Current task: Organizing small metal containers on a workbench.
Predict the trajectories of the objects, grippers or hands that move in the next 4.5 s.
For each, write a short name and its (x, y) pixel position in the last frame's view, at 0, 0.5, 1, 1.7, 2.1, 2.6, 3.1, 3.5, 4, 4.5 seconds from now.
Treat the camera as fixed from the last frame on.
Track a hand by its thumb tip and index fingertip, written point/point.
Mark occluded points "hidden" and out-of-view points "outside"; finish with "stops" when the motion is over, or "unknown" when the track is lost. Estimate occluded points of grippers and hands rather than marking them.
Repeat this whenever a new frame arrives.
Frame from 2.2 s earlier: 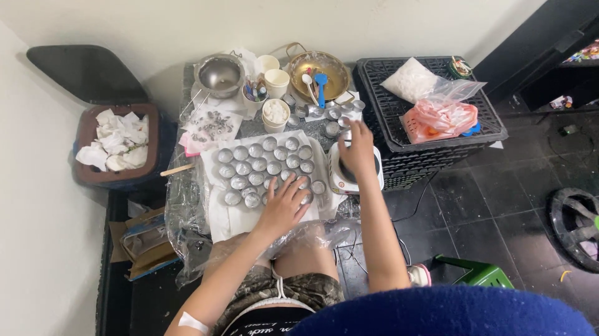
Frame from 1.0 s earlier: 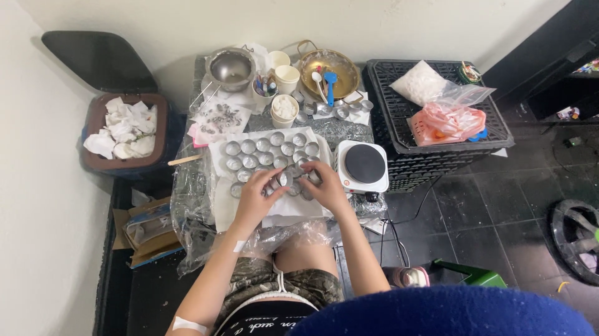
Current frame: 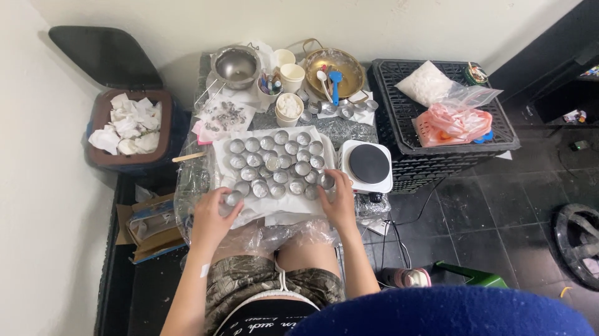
small round metal tin: (327, 181) (332, 184) (333, 197) stops
small round metal tin: (233, 198) (231, 190) (237, 189) (244, 187) (244, 187) (244, 187) (244, 187) (244, 187) hidden hidden
small round metal tin: hidden hidden hidden (341, 175) (333, 159) (321, 162) (332, 144) stops
left hand: (243, 203)/(230, 191) (239, 185)/(231, 169) (287, 192)/(283, 172) (324, 190)/(321, 170) (296, 178)/(295, 169) (309, 177)/(304, 161) (303, 192)/(299, 176) (302, 198)/(297, 180) (286, 207)/(280, 188) (277, 176)/(278, 159)
right hand: (318, 190)/(325, 171) (324, 191)/(331, 172) (329, 205)/(336, 186) (334, 173)/(337, 162) (333, 157)/(331, 150) (314, 162)/(316, 150) (329, 142)/(331, 138) (345, 121)/(347, 110) (343, 114)/(343, 102) (344, 118)/(345, 101)

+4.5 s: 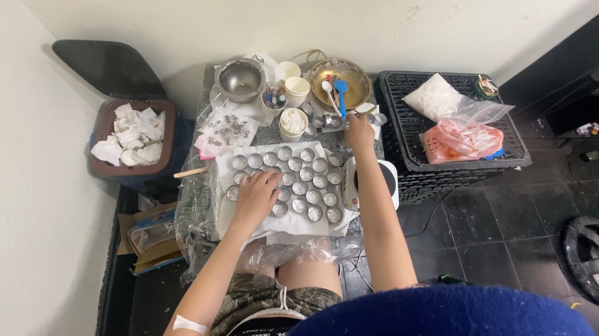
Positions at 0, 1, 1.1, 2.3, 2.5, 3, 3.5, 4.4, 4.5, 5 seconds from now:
small round metal tin: (352, 118) (319, 202) (297, 210) (290, 220) (290, 220) (290, 220) hidden hidden hidden hidden
small round metal tin: hidden (323, 200) (302, 210) (308, 211) (317, 202) (310, 206) (295, 228) (289, 197) (291, 193) (294, 199)
small round metal tin: (379, 119) (379, 119) (379, 119) (379, 119) (379, 119) (379, 119) (379, 119) (359, 125) (346, 133) (341, 135)
left hand: (278, 191)/(280, 173) (263, 224)/(249, 212) (264, 222)/(251, 210) (236, 227)/(233, 221) (241, 230)/(238, 222) (285, 233)/(276, 209) (298, 238)/(298, 213) (297, 206)/(293, 183) (298, 204)/(294, 181) (299, 209)/(298, 187)
right hand: (347, 130)/(348, 113) (312, 200)/(313, 194) (299, 220)/(300, 215) (302, 220)/(308, 205) (315, 213)/(326, 196) (322, 209)/(315, 208) (305, 230)/(299, 230) (363, 126)/(362, 124) (361, 123)/(361, 123) (365, 102)/(362, 103)

